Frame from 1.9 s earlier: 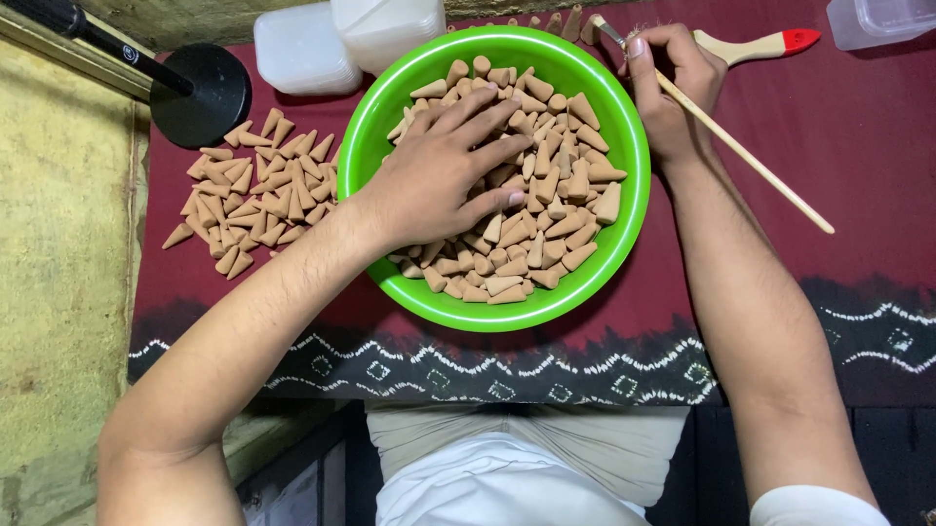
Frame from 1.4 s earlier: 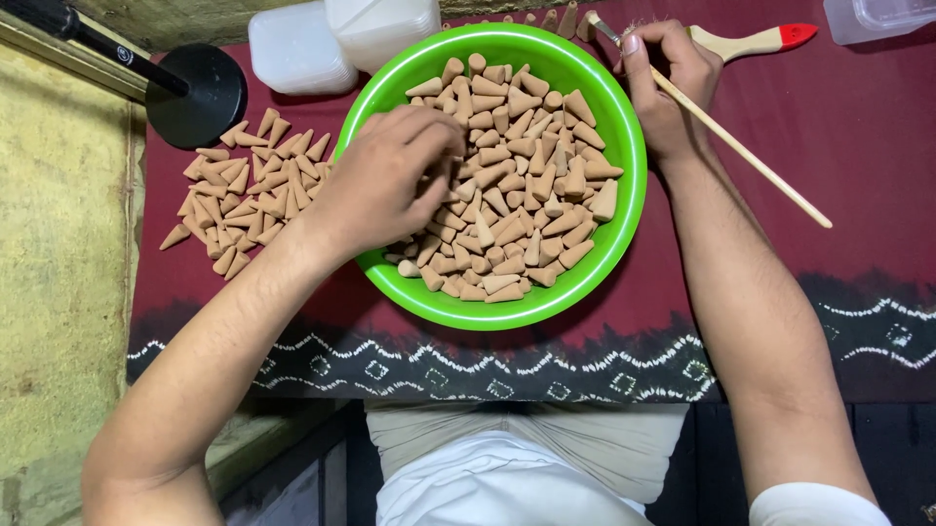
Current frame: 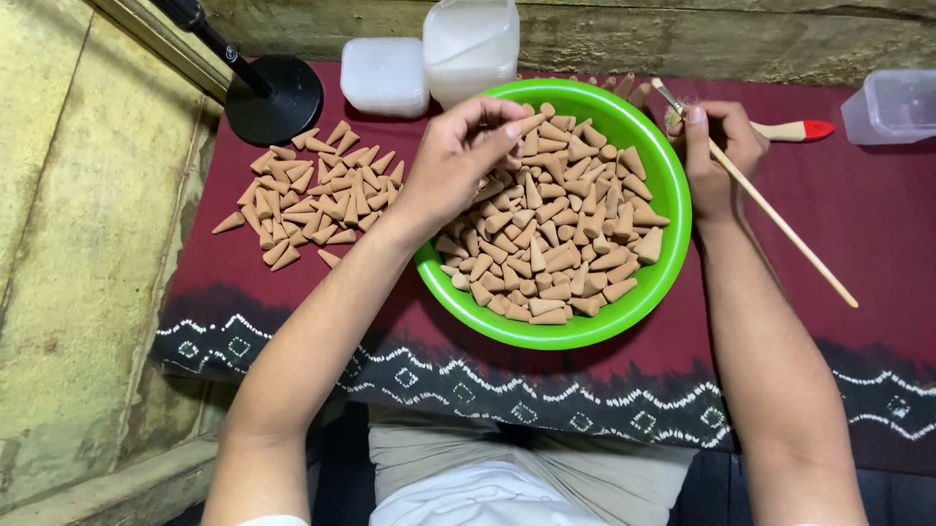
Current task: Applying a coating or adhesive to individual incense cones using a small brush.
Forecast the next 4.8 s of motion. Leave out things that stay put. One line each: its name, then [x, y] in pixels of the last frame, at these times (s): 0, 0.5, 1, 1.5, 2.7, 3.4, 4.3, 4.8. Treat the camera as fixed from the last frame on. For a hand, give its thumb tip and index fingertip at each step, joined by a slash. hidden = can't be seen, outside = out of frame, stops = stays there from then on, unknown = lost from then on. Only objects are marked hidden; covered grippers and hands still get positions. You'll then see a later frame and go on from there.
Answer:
left hand: [517, 130]/[529, 120] [541, 198]/[542, 190] [557, 257]/[559, 246] [528, 226]/[544, 244] [562, 148]/[566, 141] [573, 181]/[555, 184] [481, 111]/[511, 97] [553, 167]/[550, 105]
right hand: [695, 108]/[688, 115] [692, 110]/[684, 116] [692, 110]/[682, 117] [683, 114]/[679, 122] stops

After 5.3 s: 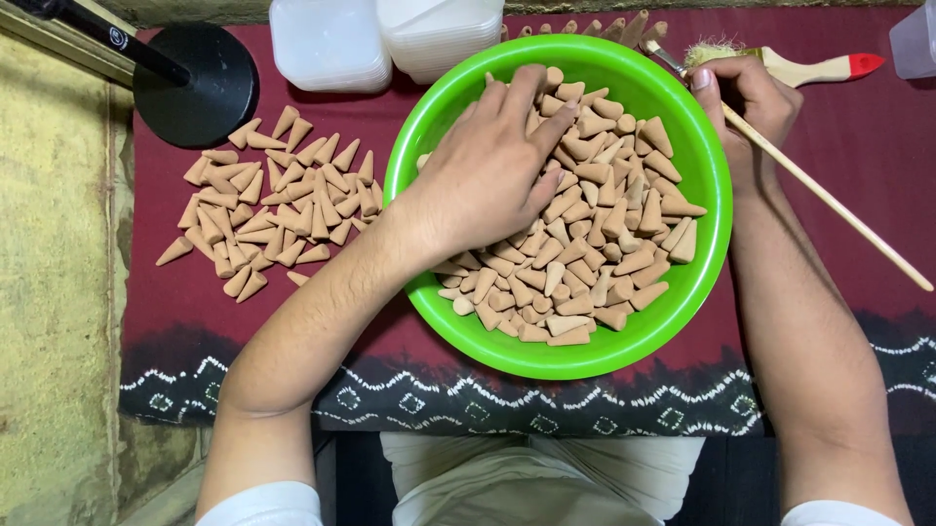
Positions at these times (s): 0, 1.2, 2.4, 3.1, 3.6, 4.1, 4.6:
thin long-handled wooden paintbrush: [787, 165] [791, 162] [790, 161] [792, 166] [844, 136] [742, 210] [764, 192]
tan incense cone: hidden hidden [612, 119] [521, 86] [511, 69] [531, 87] [504, 46]
left hand: [557, 178]/[570, 106] [578, 86]/[588, 90] [597, 94]/[591, 106] [522, 74]/[537, 45] [508, 73]/[531, 34] [527, 89]/[550, 49] [494, 48]/[499, 27]
right hand: [701, 65]/[695, 75] [707, 70]/[698, 76] [713, 70]/[706, 74] [714, 68]/[706, 76] [789, 58]/[787, 56] [646, 130]/[658, 103] [704, 112]/[710, 75]

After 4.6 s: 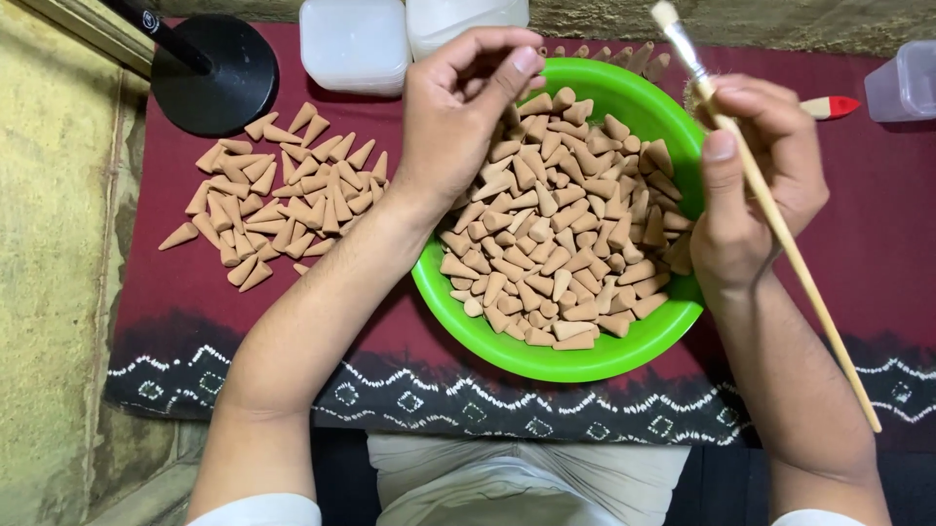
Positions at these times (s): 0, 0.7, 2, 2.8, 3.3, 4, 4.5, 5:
thin long-handled wooden paintbrush: [768, 207] [805, 206] [800, 202] [749, 250] [760, 227] [766, 214] [783, 198] [783, 218]
left hand: [527, 62]/[532, 44] [539, 133]/[536, 117] [527, 138]/[537, 104] [560, 110]/[581, 95] [561, 108]/[583, 91] [564, 110]/[584, 94] [569, 113]/[588, 100] [572, 121]/[580, 106]
right hand: [717, 132]/[722, 101] [808, 128]/[801, 64] [788, 128]/[759, 89] [649, 168]/[662, 147] [663, 163]/[667, 156] [653, 173]/[643, 176] [659, 171]/[641, 179] [676, 188]/[652, 176]

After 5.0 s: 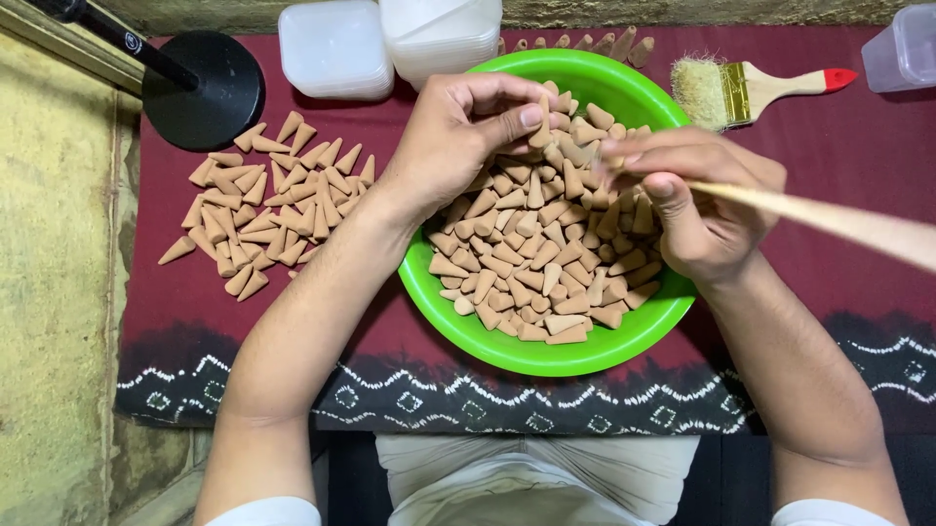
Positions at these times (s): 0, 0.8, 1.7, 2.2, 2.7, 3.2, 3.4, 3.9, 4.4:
thin long-handled wooden paintbrush: [760, 200] [760, 178] [762, 181] [756, 214] [756, 201] [763, 190] [759, 192] [766, 182] [763, 185]
left hand: [546, 114]/[555, 98] [549, 120]/[551, 104] [558, 135]/[543, 110] [557, 146]/[548, 116] [561, 151]/[555, 119] [557, 139]/[558, 103] [557, 134]/[565, 108] [554, 133]/[577, 108] [548, 131]/[572, 57]
right hand: [650, 176]/[629, 164] [657, 167]/[633, 163] [664, 171]/[641, 167] [676, 175]/[647, 166] [681, 173]/[652, 157] [682, 166]/[654, 155] [690, 165]/[664, 151] [702, 161]/[670, 149] [704, 160]/[671, 150]

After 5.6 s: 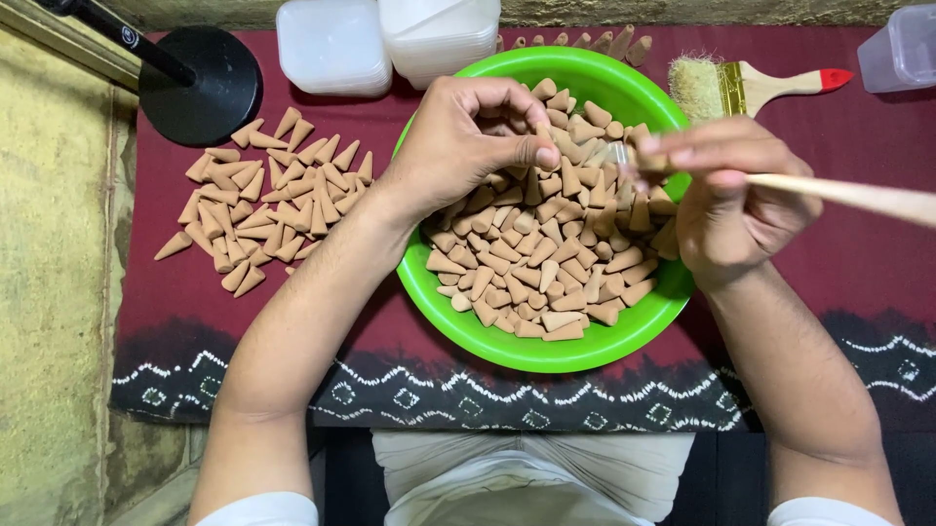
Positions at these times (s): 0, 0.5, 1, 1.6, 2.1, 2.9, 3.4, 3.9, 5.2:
thin long-handled wooden paintbrush: [775, 183] [765, 193] [764, 188] [757, 190] [760, 190] [763, 192] [757, 201] [762, 201] [765, 191]
left hand: [565, 158]/[547, 140] [564, 157]/[544, 138] [562, 150]/[544, 128] [555, 132]/[576, 98] [560, 129]/[589, 82] [553, 131]/[577, 102] [558, 153]/[559, 112] [564, 155]/[551, 125] [557, 131]/[585, 80]
right hand: [723, 174]/[686, 164] [713, 177]/[678, 153] [722, 178]/[686, 163] [707, 181]/[669, 166] [710, 179]/[673, 165] [716, 184]/[685, 176] [721, 194]/[684, 169] [713, 195]/[677, 174] [723, 184]/[686, 167]

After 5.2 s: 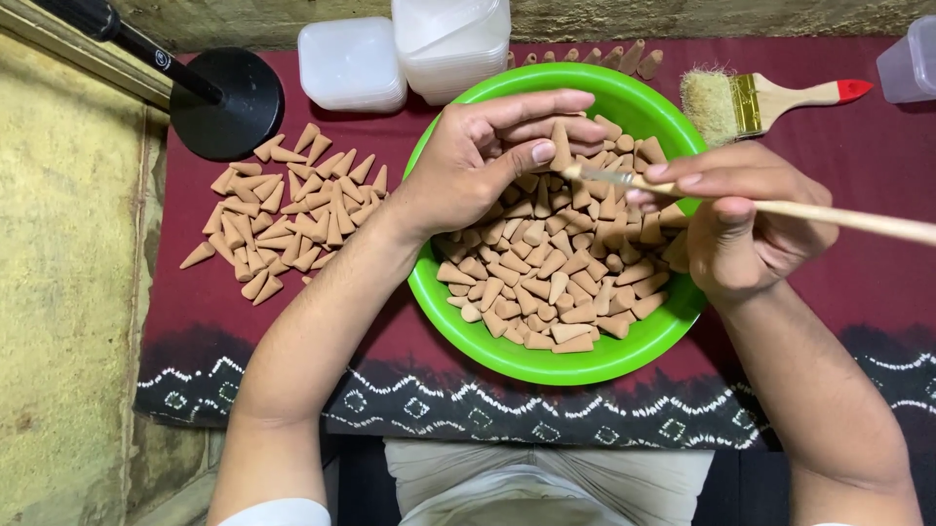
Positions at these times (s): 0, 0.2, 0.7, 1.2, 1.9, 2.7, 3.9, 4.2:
thin long-handled wooden paintbrush: [771, 206] [776, 203] [785, 200] [786, 190] [760, 221] [770, 226] stops
left hand: [561, 147]/[589, 98] [562, 150]/[588, 109] [571, 174]/[565, 146] [575, 179]/[551, 159] [573, 178]/[555, 148] [562, 158]/[569, 124] [556, 144]/[582, 77] [554, 145]/[587, 83]
right hand: [728, 199]/[691, 181] [728, 194]/[690, 180] [736, 196]/[699, 199] [747, 187]/[700, 194] [706, 197]/[697, 186] [724, 214]/[692, 191] [706, 203]/[674, 193] [709, 208]/[677, 200]

